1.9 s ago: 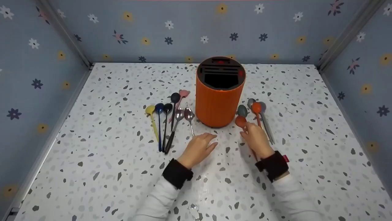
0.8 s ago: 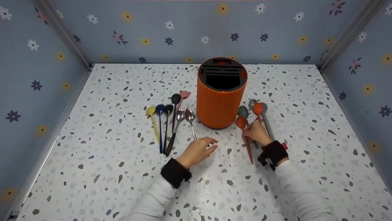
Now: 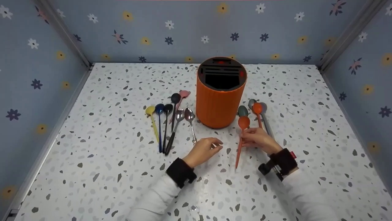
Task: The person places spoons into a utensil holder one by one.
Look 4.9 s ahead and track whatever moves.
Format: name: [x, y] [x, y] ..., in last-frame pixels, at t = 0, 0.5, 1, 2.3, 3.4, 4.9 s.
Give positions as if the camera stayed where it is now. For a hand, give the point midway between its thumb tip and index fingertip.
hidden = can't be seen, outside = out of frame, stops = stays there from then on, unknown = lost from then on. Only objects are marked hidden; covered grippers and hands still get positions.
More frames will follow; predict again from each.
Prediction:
rust-red spoon: [241, 136] [236, 139] [236, 138] [244, 118] [249, 84] [252, 41]
left hand: [218, 143] [222, 146] [227, 149] [233, 131] [235, 101] [237, 59]
right hand: [236, 133] [231, 135] [232, 133] [240, 111] [244, 80] [246, 38]

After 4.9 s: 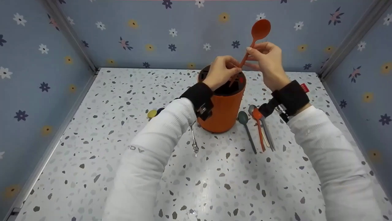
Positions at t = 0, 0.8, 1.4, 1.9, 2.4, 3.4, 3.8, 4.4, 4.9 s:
rust-red spoon: [251, 48] [250, 54] [238, 79] stops
left hand: [236, 66] [236, 68] [227, 69] [230, 74] [236, 90] [232, 131] [229, 136] [228, 142] [225, 143]
right hand: [244, 45] [245, 53] [247, 71] [251, 82] [250, 93] [245, 117] [243, 122] [240, 126] [240, 126]

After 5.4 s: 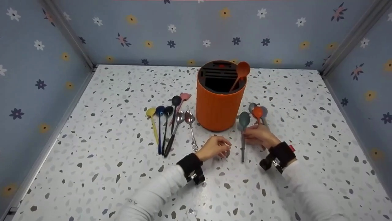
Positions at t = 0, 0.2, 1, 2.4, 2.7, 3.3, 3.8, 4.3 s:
dark green spoon: [243, 133] [242, 135] [239, 141] [243, 134] [244, 129] [245, 119] [249, 108] [251, 96]
left hand: [226, 144] [227, 145] [232, 150] [236, 145] [237, 141] [237, 133] [240, 124] [241, 112]
right hand: [238, 129] [237, 131] [236, 135] [238, 129] [239, 124] [240, 114] [244, 105] [246, 93]

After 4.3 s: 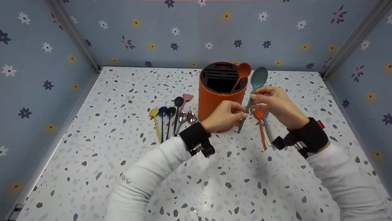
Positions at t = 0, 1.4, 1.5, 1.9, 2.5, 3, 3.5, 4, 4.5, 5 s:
dark green spoon: [252, 96] [259, 52] [258, 53] [255, 56] [252, 61] [240, 77] stops
left hand: [243, 111] [244, 72] [244, 72] [241, 72] [238, 75] [230, 74] [233, 77] [240, 100] [236, 115] [233, 123]
right hand: [247, 93] [253, 53] [252, 53] [249, 56] [246, 61] [249, 73] [252, 79] [252, 91] [253, 103] [254, 110]

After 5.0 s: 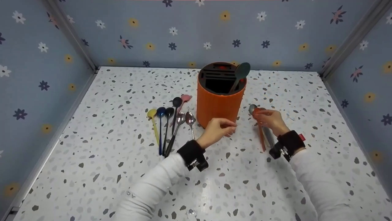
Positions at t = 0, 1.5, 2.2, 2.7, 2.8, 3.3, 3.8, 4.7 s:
bright orange spoon: [260, 129] [254, 129] [246, 133] [243, 135] [243, 136] [239, 138] stops
left hand: [232, 125] [226, 139] [226, 142] [227, 144] [228, 145] [230, 146] stops
right hand: [252, 111] [250, 125] [241, 129] [238, 131] [237, 131] [234, 133] stops

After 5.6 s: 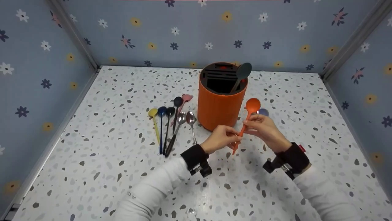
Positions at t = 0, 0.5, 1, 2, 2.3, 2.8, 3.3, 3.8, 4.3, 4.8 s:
bright orange spoon: [246, 123] [249, 113] [254, 98] [259, 69] [261, 61] [261, 55] [259, 58] [256, 68] [235, 77] [235, 77]
left hand: [237, 136] [239, 127] [242, 113] [243, 88] [243, 80] [243, 72] [241, 73] [239, 75] [228, 76] [212, 80]
right hand: [241, 119] [245, 109] [249, 95] [254, 69] [255, 60] [255, 55] [252, 58] [250, 67] [252, 82] [249, 93]

